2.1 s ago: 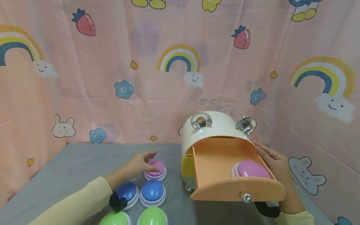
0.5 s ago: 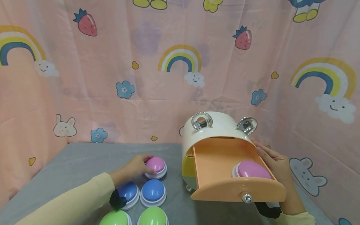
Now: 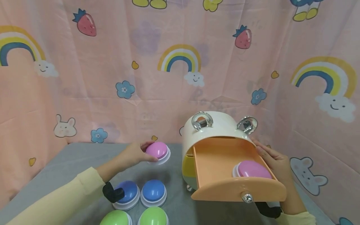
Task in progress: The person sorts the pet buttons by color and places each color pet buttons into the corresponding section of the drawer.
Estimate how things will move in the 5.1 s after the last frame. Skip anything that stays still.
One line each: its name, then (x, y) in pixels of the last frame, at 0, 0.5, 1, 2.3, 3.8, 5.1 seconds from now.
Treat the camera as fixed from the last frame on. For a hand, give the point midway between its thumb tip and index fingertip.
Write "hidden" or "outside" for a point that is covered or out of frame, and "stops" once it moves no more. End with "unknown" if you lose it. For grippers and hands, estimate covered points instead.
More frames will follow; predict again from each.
pink pet button: (158, 153) (170, 147) (195, 153) (216, 164) (214, 160) (214, 160)
left hand: (163, 150) (174, 144) (197, 146) (221, 161) (243, 182) (254, 193)

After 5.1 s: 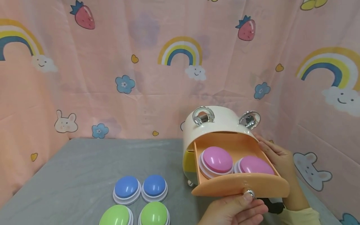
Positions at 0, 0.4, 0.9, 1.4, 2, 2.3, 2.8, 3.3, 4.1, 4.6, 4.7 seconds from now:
orange drawer: (236, 167) (236, 167) (236, 164) (234, 161) (231, 156) (230, 154) (228, 151) (226, 146) stops
left hand: (256, 190) (255, 187) (254, 178) (250, 171) (245, 162) (243, 158) (240, 153) (238, 149) (236, 146) stops

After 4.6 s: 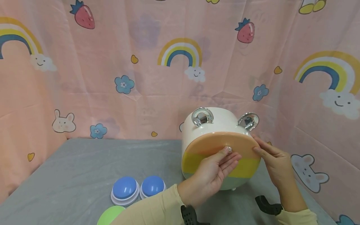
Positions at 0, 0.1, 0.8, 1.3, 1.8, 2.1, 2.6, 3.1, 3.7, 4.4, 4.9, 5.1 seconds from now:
yellow drawer: (220, 167) (220, 167) (220, 167) (220, 167) (220, 167) (221, 165) (222, 168) (223, 171) (226, 175) stops
left hand: (234, 146) (235, 146) (238, 165) (236, 175) (232, 169) (231, 167) (232, 169) (233, 175) (236, 184) stops

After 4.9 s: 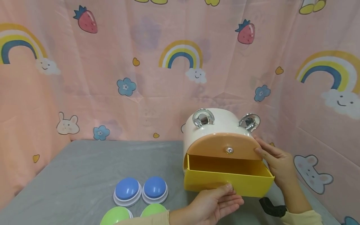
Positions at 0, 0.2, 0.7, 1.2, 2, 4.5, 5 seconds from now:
yellow drawer: (228, 176) (228, 176) (230, 178) (231, 182) (234, 186) (235, 190) (235, 190)
left hand: (239, 186) (239, 187) (240, 191) (244, 202) (249, 211) unknown

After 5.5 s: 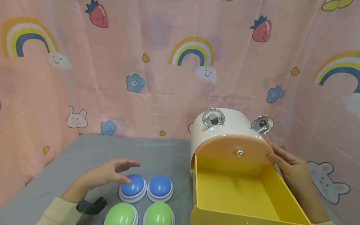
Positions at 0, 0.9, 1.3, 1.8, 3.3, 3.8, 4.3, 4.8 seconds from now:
blue pet button: (133, 187) (133, 187) (133, 186) (138, 172) (214, 168) (239, 174) (262, 185) (269, 191)
left hand: (142, 171) (140, 183) (141, 182) (144, 167) (221, 163) (246, 168) (266, 181) (274, 185)

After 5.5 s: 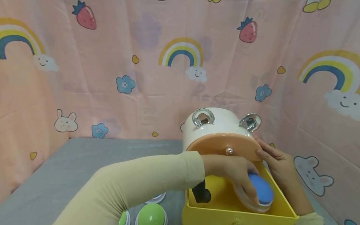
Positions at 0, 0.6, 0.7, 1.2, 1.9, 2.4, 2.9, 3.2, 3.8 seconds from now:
blue pet button: (256, 192) (254, 197) (254, 197) (253, 198) (252, 198) stops
left hand: (262, 186) (260, 192) (260, 193) (258, 193) (258, 194) (270, 192) (252, 185) (221, 177) (171, 170)

